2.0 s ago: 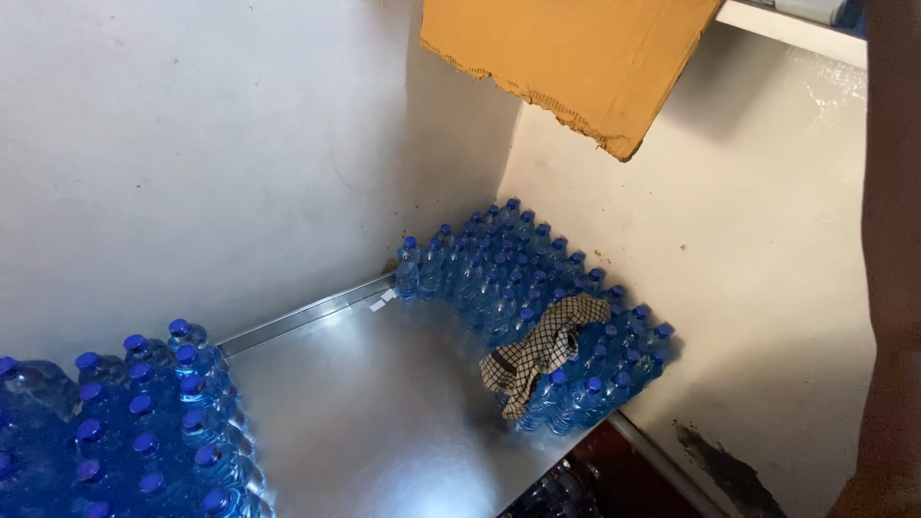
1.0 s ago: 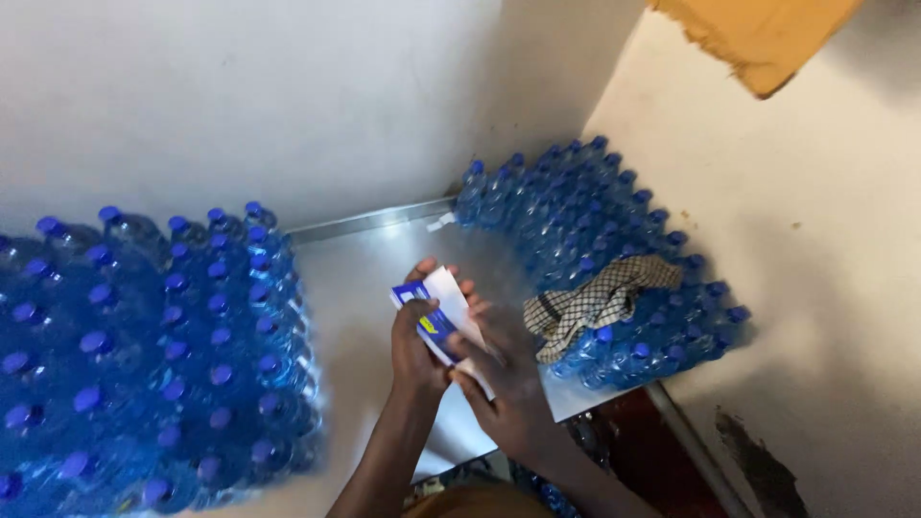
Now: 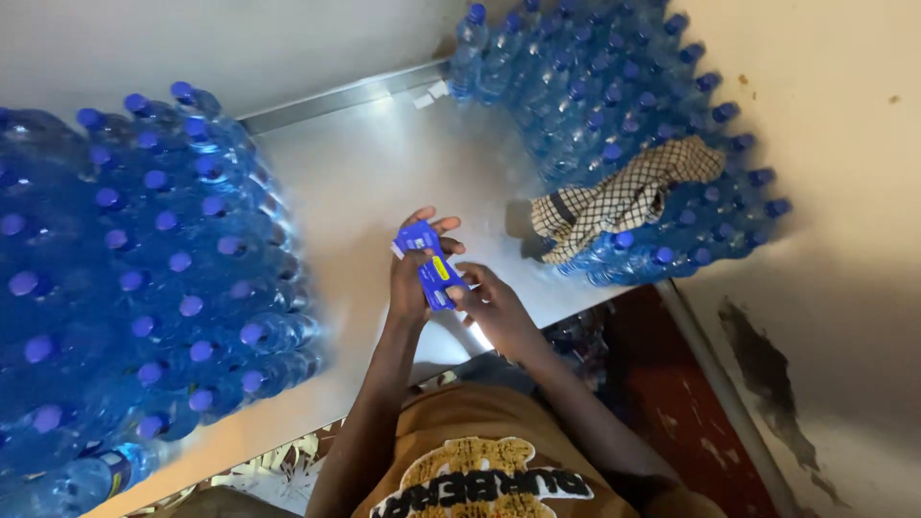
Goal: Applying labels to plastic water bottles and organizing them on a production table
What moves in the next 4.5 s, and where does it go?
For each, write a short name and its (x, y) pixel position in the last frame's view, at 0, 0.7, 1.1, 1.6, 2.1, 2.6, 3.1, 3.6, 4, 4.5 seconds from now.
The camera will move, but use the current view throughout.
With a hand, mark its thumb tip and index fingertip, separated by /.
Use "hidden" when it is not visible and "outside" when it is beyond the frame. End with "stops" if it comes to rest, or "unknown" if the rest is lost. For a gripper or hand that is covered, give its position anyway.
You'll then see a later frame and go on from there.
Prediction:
stack of blue labels: (430, 266) (449, 256) (446, 254) (457, 239) (450, 277) (431, 257) (438, 239) (427, 251) (437, 264) (438, 262)
left hand: (433, 251)/(431, 212) (440, 241)/(439, 231) (435, 241)/(433, 232) (437, 230)/(438, 223) (439, 269)/(443, 254) (421, 256)/(422, 249) (413, 241)/(410, 252) (399, 243)/(391, 244) (430, 270)/(423, 264) (424, 269)/(411, 265)
right hand: (457, 289)/(461, 266) (465, 266)/(466, 260) (454, 251)/(455, 248) (478, 230)/(478, 229) (464, 259)/(449, 255) (445, 242)/(443, 233) (459, 222)/(457, 223) (458, 241)/(456, 238) (449, 252)/(448, 252) (465, 247)/(464, 242)

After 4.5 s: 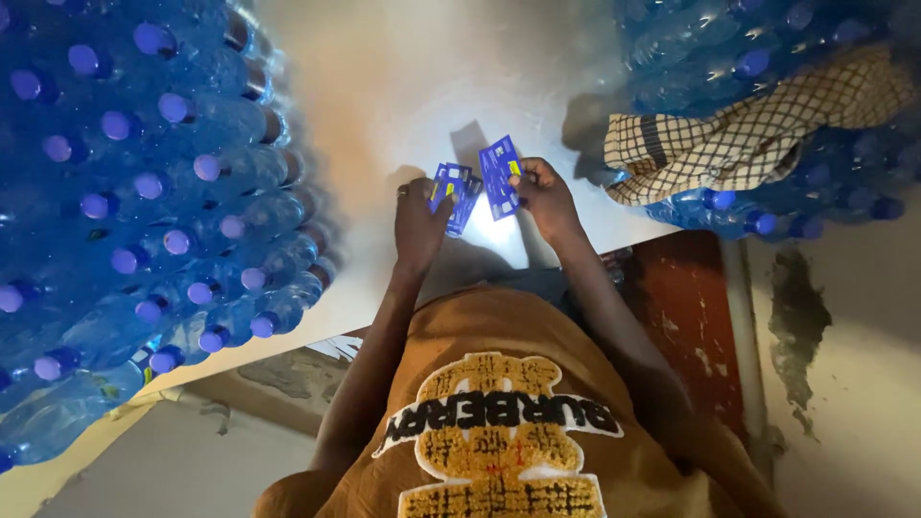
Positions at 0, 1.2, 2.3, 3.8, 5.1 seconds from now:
stack of blue labels: (472, 191) (454, 195) (450, 213) stops
checkered cloth: (748, 134) (748, 134) (748, 134) (816, 110) outside
blue and yellow label: hidden (459, 178) (492, 132) (380, 153) (393, 218)
left hand: (454, 199)/(439, 189) (449, 200)/(448, 197) (466, 177)/(458, 170) (374, 152)/(365, 139) (370, 239)/(369, 238)
right hand: (507, 175)/(508, 167) (479, 169)/(480, 160) (496, 187)/(490, 183) (878, 84)/outside (403, 230)/(410, 172)

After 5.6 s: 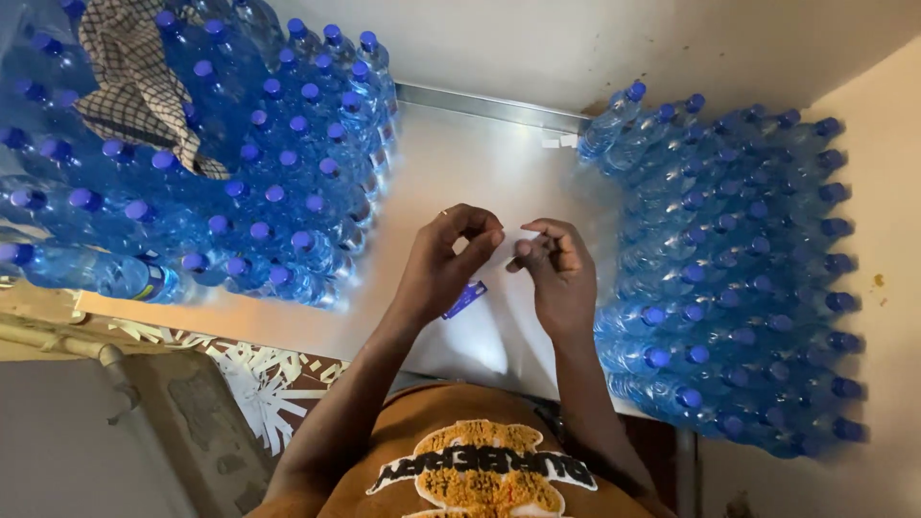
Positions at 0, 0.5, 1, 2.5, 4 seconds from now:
blue and yellow label: (509, 242) (491, 249) (431, 296) (701, 344) (514, 267)
left hand: (501, 237)/(500, 234) (457, 231)/(461, 232) (381, 257)/(383, 257) (561, 358)/(572, 309) (496, 248)/(491, 254)
right hand: (520, 243)/(525, 227) (512, 254)/(521, 242) (439, 295)/(453, 273) (697, 398)/(706, 385) (520, 277)/(525, 278)

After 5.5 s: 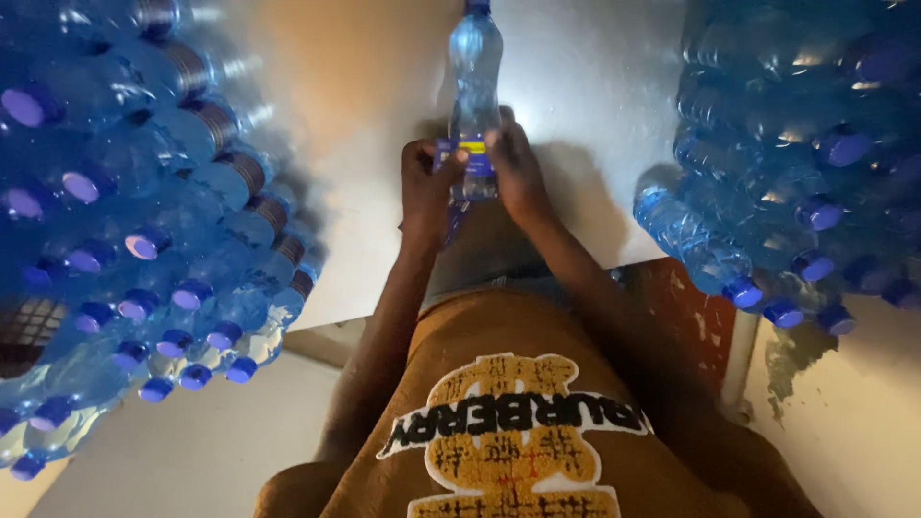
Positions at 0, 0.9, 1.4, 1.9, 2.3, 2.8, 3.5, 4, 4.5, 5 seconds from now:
blue-capped water bottle: (475, 98) (507, 97) outside hidden hidden hidden hidden hidden hidden hidden
blue and yellow label: (472, 155) (513, 174) hidden hidden hidden hidden hidden hidden hidden hidden
blue and yellow label: hidden hidden hidden hidden hidden (452, 238) (439, 292) (440, 317) (416, 270) (446, 311)
left hand: (460, 146)/(438, 148) (487, 158)/(486, 99) outside outside (396, 172)/(371, 148) (443, 222)/(461, 201) (429, 290)/(424, 282) (436, 318)/(434, 309) (201, 404)/(194, 405) (462, 308)/(445, 287)
right hand: (480, 113)/(479, 101) (550, 136)/(494, 132) (472, 178)/(462, 144) (431, 199)/(444, 184) (438, 197)/(439, 194) (463, 240)/(447, 240) (451, 295)/(449, 300) (451, 310)/(443, 306) (421, 304)/(405, 290) (456, 325)/(448, 318)

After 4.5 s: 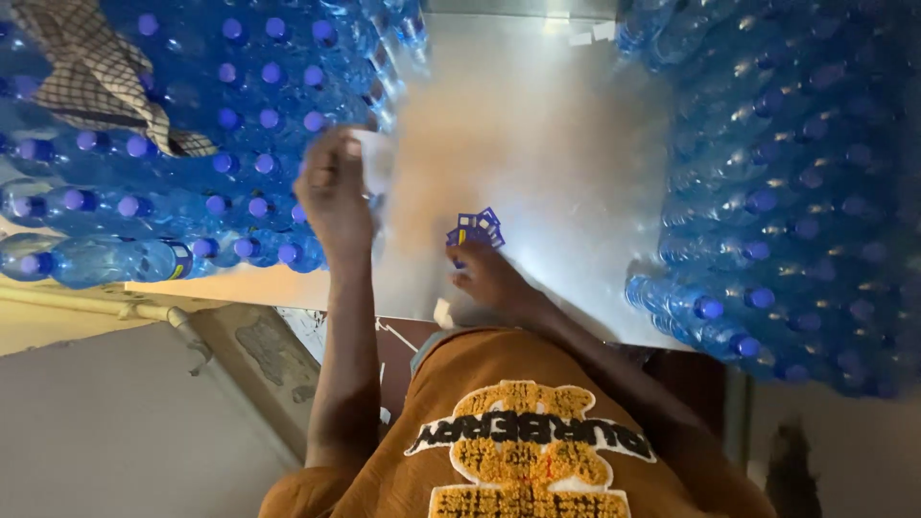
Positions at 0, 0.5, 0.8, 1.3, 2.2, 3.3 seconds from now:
blue-capped water bottle: (671, 298) (671, 298) (671, 298) (671, 298) (671, 298) (561, 195)
blue and yellow label: (462, 242) (506, 193) (579, 203) (725, 246) (555, 244) (551, 227)
narrow backing paper strip: hidden hidden (537, 210) (530, 252) stops
left hand: (355, 140)/(357, 132) (515, 199)/(508, 183) (522, 196)/(508, 205) (664, 317)/(676, 295) (540, 235)/(527, 235) (542, 205)/(540, 210)
right hand: (453, 273)/(446, 257) (512, 197)/(508, 191) (617, 221)/(619, 213) (745, 313)/(742, 284) (573, 243)/(575, 236) (576, 212)/(565, 210)

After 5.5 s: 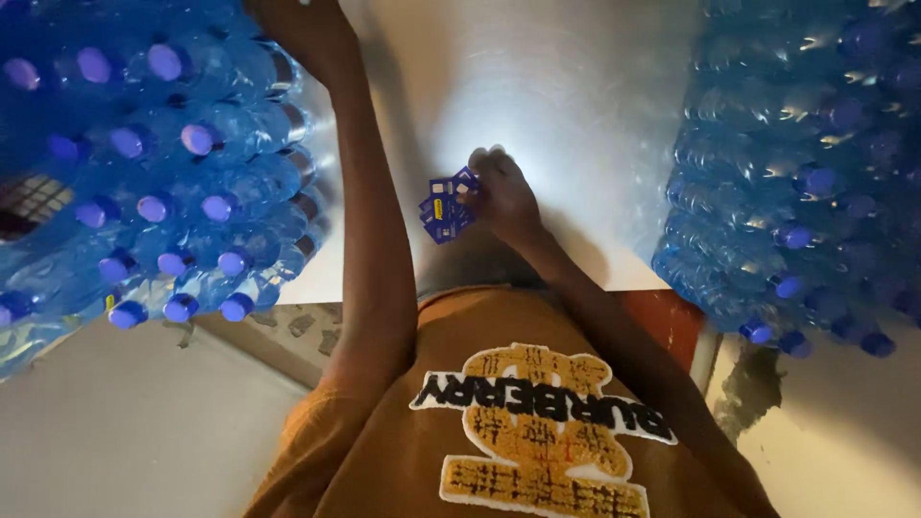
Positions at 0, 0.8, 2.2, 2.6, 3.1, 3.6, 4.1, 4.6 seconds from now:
blue and yellow label: hidden (507, 222) (538, 242) (563, 242) (593, 219) (632, 250) (602, 216) (654, 200)
narrow backing paper strip: hidden hidden hidden hidden (545, 191) (500, 324) (500, 324) hidden
right hand: (456, 191)/(466, 161) (533, 183)/(532, 179) (570, 228)/(562, 226) (577, 231)/(565, 232) (623, 237)/(626, 241) (680, 250)/(667, 246) (628, 235)/(629, 237) (672, 229)/(673, 216)

